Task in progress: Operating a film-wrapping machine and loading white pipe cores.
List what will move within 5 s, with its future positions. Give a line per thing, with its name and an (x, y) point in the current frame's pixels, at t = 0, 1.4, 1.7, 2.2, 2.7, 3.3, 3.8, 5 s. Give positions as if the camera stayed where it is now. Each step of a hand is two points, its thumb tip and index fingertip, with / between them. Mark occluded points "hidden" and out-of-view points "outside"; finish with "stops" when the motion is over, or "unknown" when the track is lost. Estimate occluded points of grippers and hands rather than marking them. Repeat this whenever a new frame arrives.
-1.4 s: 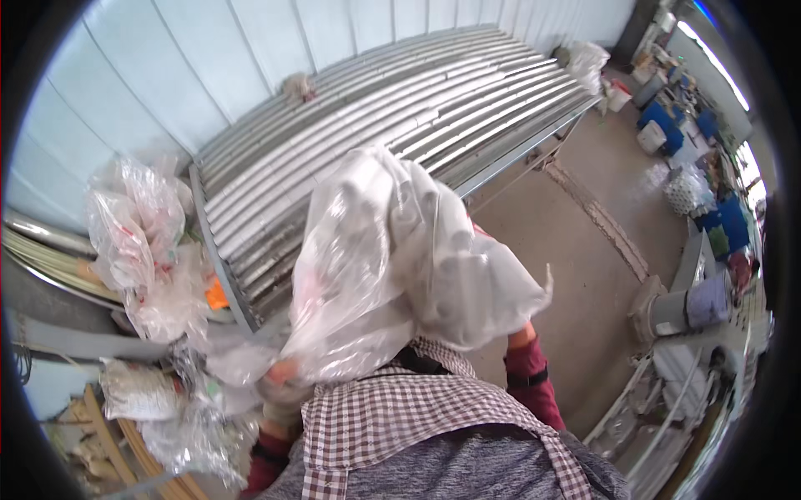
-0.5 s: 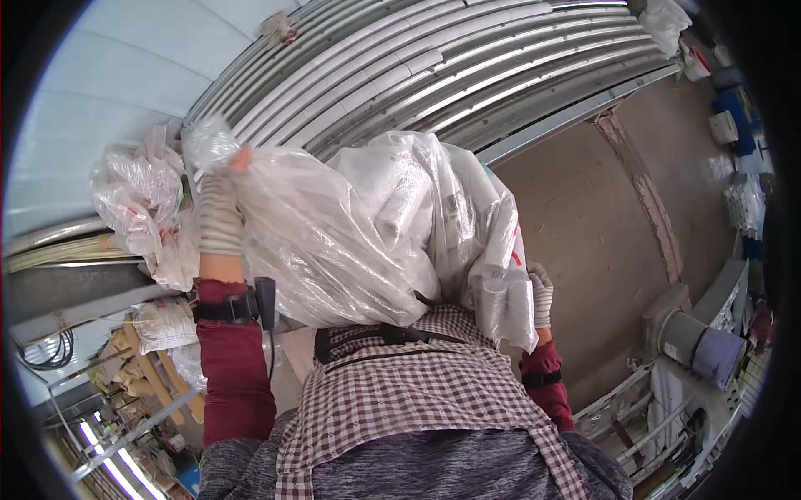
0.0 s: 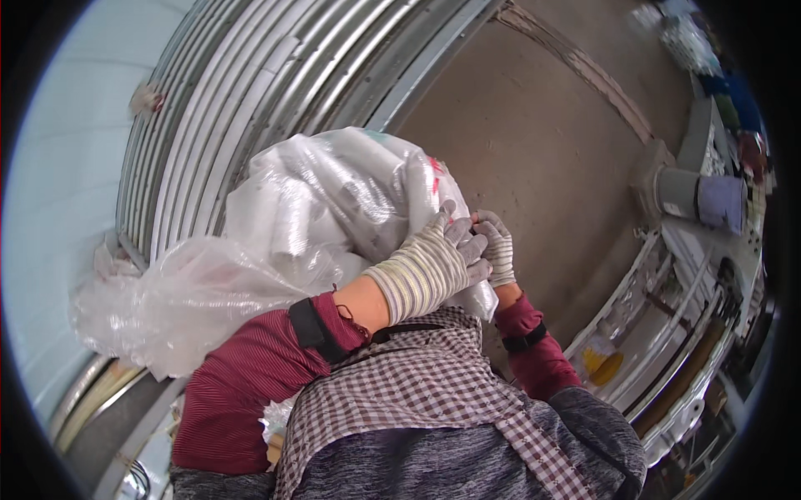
clear plastic bag with red and green print: (319, 231) (417, 207) (341, 249) (245, 305) (209, 300) (234, 293) (274, 293) (142, 341)
batch of white pipe cores: (350, 212) (425, 199) (364, 240) (273, 305) (221, 304) (257, 281) (307, 271) (140, 336)
left hand: (453, 287)/(483, 265) (448, 290)/(455, 270) (298, 403)/(260, 395) (215, 328)/(208, 319) (164, 285)/(170, 283) (173, 329)/(162, 327) (242, 382)/(258, 358) (142, 336)/(157, 322)

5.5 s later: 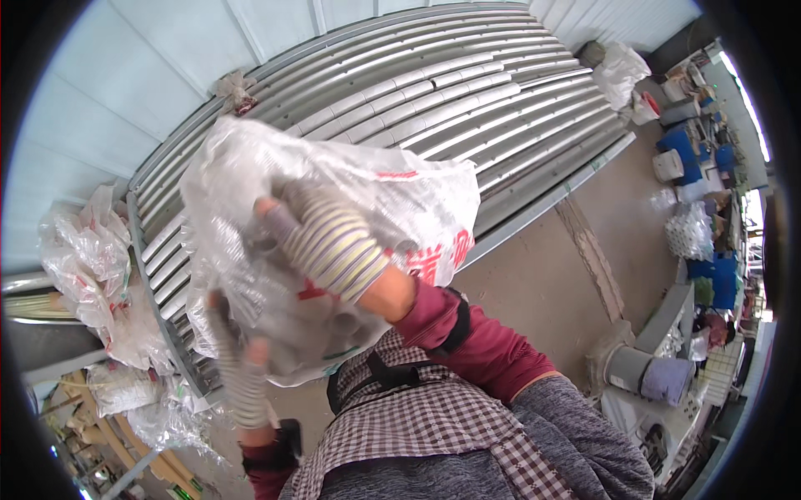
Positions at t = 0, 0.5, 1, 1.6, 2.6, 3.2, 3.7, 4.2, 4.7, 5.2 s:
clear plastic bag with red and green print: (319, 237) (377, 188) (281, 181) (339, 139) outside (310, 57) (332, 33) (313, 54) (247, 90) (238, 101)
batch of white pipe cores: (325, 256) (329, 258) (321, 264) (345, 257) (453, 131) (337, 143) (333, 163) (311, 155) (248, 155) (276, 153)
left hand: (257, 327)/(207, 294) (340, 280)/(259, 269) (267, 214)/(205, 194) (318, 146)/(243, 148) outside (185, 76)/(175, 88) (350, 103)/(294, 101) (281, 101)/(249, 110) (199, 136)/(204, 145) (188, 169)/(205, 174)
right hand: (255, 194)/(261, 194) (488, 172)/(498, 164) (452, 165)/(429, 175) (496, 137)/(461, 145) outside outside/(288, 10) (408, 42)/(404, 41) (369, 58)/(363, 56) (253, 47)/(251, 47) (295, 60)/(294, 59)

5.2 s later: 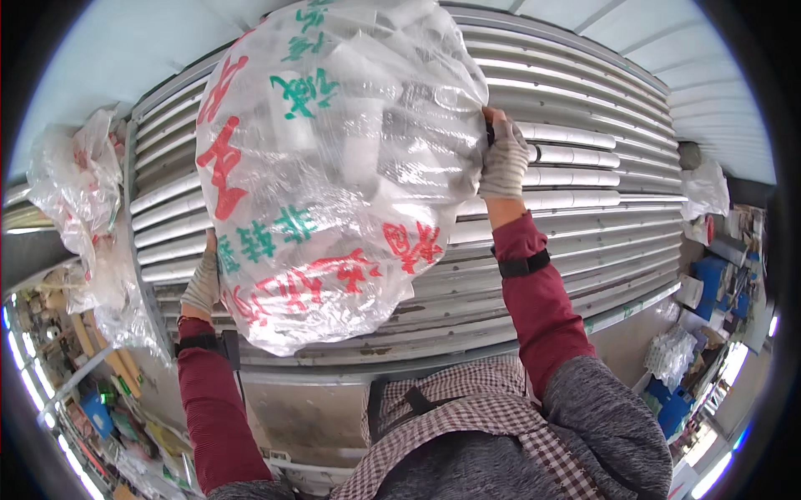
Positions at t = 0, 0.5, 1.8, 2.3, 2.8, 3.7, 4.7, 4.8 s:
clear plastic bag with red and green print: (338, 169) (313, 175) (455, 272) (503, 213) (517, 240) (660, 408) stops
batch of white pipe cores: (350, 162) (340, 186) (499, 388) (512, 368) stops
left hand: (206, 238)/(236, 231) (184, 192)/(199, 195) (319, 391)/(259, 282) (566, 385)/(590, 387) (500, 421)/(491, 404) unknown
right hand: (484, 115)/(482, 109) (449, 131)/(434, 113) (703, 125)/(683, 114) (685, 98)/(670, 87) unknown

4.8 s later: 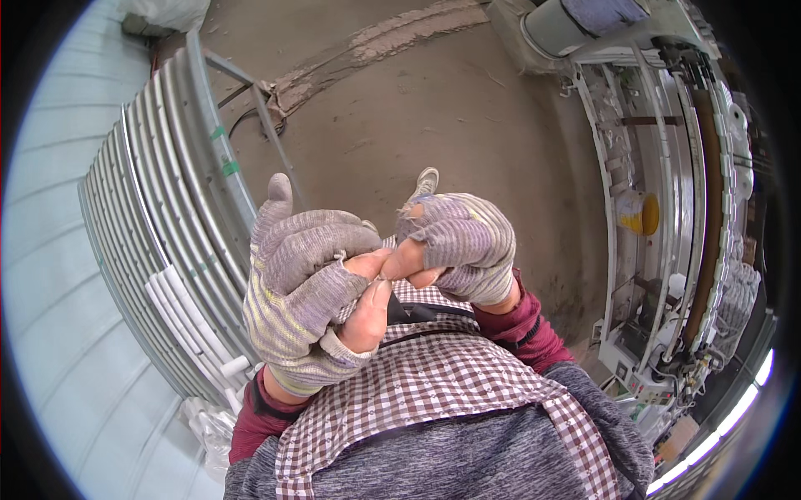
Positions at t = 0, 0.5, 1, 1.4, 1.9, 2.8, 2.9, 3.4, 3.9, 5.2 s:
left hand: (379, 280)/(385, 262) (398, 278)/(399, 259) (384, 268)/(377, 249) (334, 314)/(322, 293) (321, 309)/(317, 290) (298, 281)/(299, 257) (284, 288)/(290, 263) (512, 125)/(501, 137) (544, 77)/(546, 75) outside
right hand: (403, 292)/(399, 258) (413, 296)/(407, 278) (392, 281)/(386, 264) (345, 305)/(321, 307) (331, 310)/(321, 294) (318, 283)/(297, 266) (308, 289)/(284, 274) (500, 166)/(500, 132) (547, 96)/(546, 73) outside

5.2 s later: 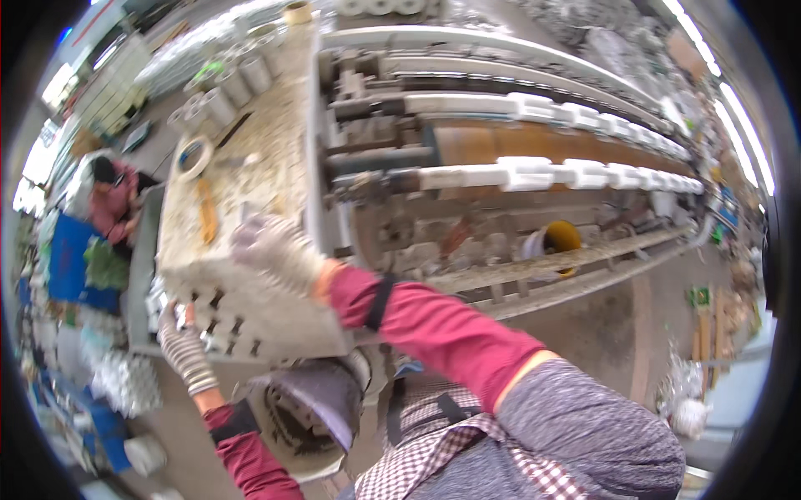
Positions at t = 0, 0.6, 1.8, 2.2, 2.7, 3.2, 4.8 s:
long dark cutting blade: (245, 215) (590, 232) (655, 189) (678, 195) (673, 145) (665, 105) (571, 86)
left hand: (184, 309)/(174, 305) (570, 259)/(572, 246) (648, 208)/(648, 200) (670, 211)/(669, 204) (660, 207)/(667, 199) (532, 128)/(520, 121) (570, 103)/(571, 103)
right hand: (244, 265)/(239, 261) (578, 290)/(592, 283) (650, 213)/(657, 189) (667, 218)/(677, 198) (658, 214)/(662, 198) (668, 123)/(671, 111) (586, 102)/(575, 89)

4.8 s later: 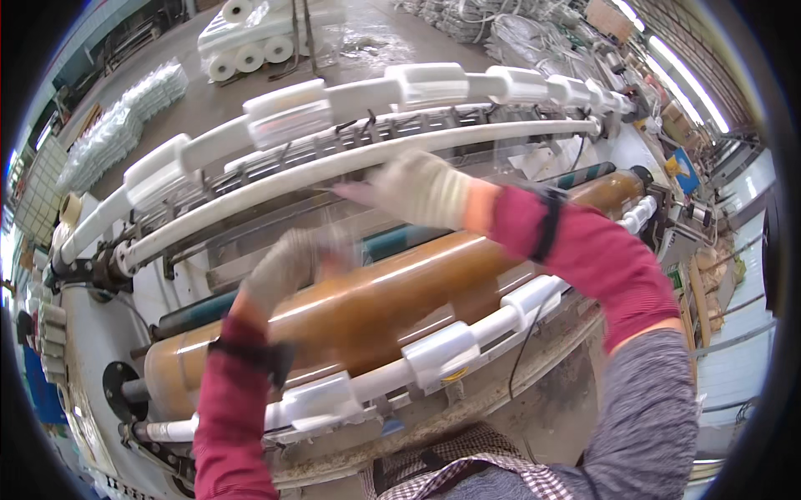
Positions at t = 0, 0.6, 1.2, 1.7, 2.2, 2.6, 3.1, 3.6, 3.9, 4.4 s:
long dark cutting blade: (332, 190) (495, 184) (542, 163) (558, 155) (592, 153) (592, 130) (563, 221) (424, 441) (237, 461) (112, 402)
left hand: (296, 263)/(313, 249) (502, 299)/(500, 288) (541, 211)/(534, 207) (584, 226)/(575, 227) (629, 227)/(625, 227) (605, 156)/(602, 156) (656, 297)/(652, 291) outside outside outside
right hand: (380, 204)/(352, 186) (538, 176)/(520, 171) (564, 144)/(556, 131) (590, 150)/(581, 143) (614, 151)/(603, 144) (609, 137)/(603, 134) (659, 193)/(658, 192) (502, 466)/(497, 461) outside (114, 452)/(110, 438)

